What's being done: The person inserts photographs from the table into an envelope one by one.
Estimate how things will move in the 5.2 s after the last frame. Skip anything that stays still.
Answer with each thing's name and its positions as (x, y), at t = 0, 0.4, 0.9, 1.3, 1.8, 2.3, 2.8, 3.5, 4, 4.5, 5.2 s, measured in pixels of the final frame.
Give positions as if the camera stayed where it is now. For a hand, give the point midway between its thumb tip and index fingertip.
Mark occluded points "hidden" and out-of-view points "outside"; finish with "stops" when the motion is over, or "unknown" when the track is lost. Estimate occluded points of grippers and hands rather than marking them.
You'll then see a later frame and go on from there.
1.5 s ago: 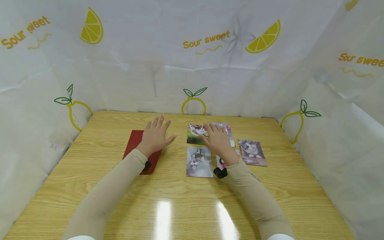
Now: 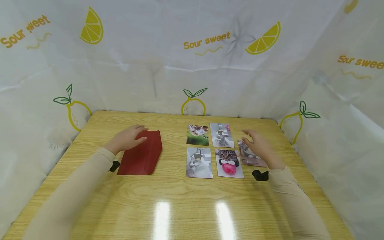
red envelope: (142, 154) (142, 154) (141, 153) (141, 153) (145, 153) (151, 154) (158, 154) (167, 153) hidden hidden hidden
left hand: (150, 135) (141, 145) (143, 151) (143, 152) (145, 152) (151, 152) unknown
right hand: (246, 135) (254, 147) (257, 156) (257, 157) (257, 156) (258, 157) (257, 157) (257, 156) (257, 157) (265, 140) (263, 145)

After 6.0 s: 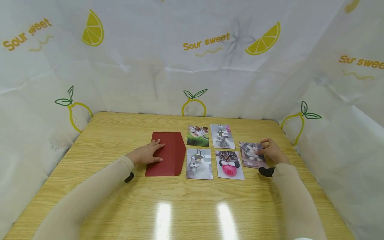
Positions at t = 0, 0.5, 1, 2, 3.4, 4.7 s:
gray and white kitten photo: (253, 155) (257, 155) (253, 142) (199, 145) (186, 155) (181, 156)
right hand: (263, 147) (269, 145) (268, 132) (216, 135) (201, 145) (194, 147)

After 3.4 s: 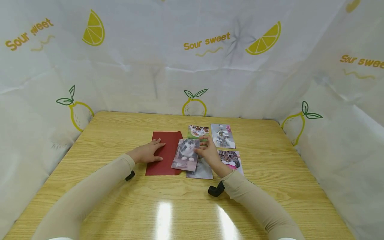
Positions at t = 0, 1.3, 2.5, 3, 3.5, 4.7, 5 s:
gray and white kitten photo: (187, 155) (181, 156) (179, 156) (178, 156) (177, 156) (175, 156) (174, 156)
right hand: (201, 144) (195, 146) (189, 147) (187, 147) (186, 146) (182, 146) (180, 147)

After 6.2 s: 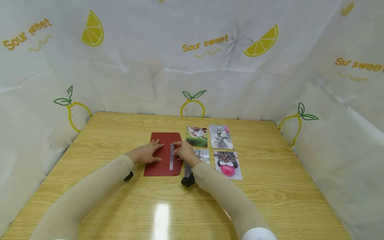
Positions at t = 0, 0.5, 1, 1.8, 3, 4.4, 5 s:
photo of tabby cat with pink ball: (228, 165) (228, 165) (228, 165) (228, 165) (228, 165) (231, 161) (224, 146)
right hand: (176, 148) (176, 148) (180, 142) (217, 131) (240, 155) (245, 149) (240, 136)

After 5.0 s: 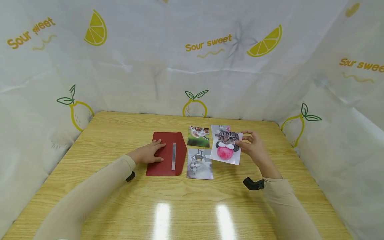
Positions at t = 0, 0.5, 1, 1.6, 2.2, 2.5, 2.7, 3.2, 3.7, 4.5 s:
photo of tabby cat with pink ball: (226, 147) (203, 144) (192, 149) (189, 151) (187, 154) (186, 156) (186, 156) (184, 156) (182, 156) (181, 155)
right hand: (243, 137) (221, 133) (208, 139) (204, 141) (201, 144) (199, 144) (199, 145) (197, 145) (194, 145) (191, 145)

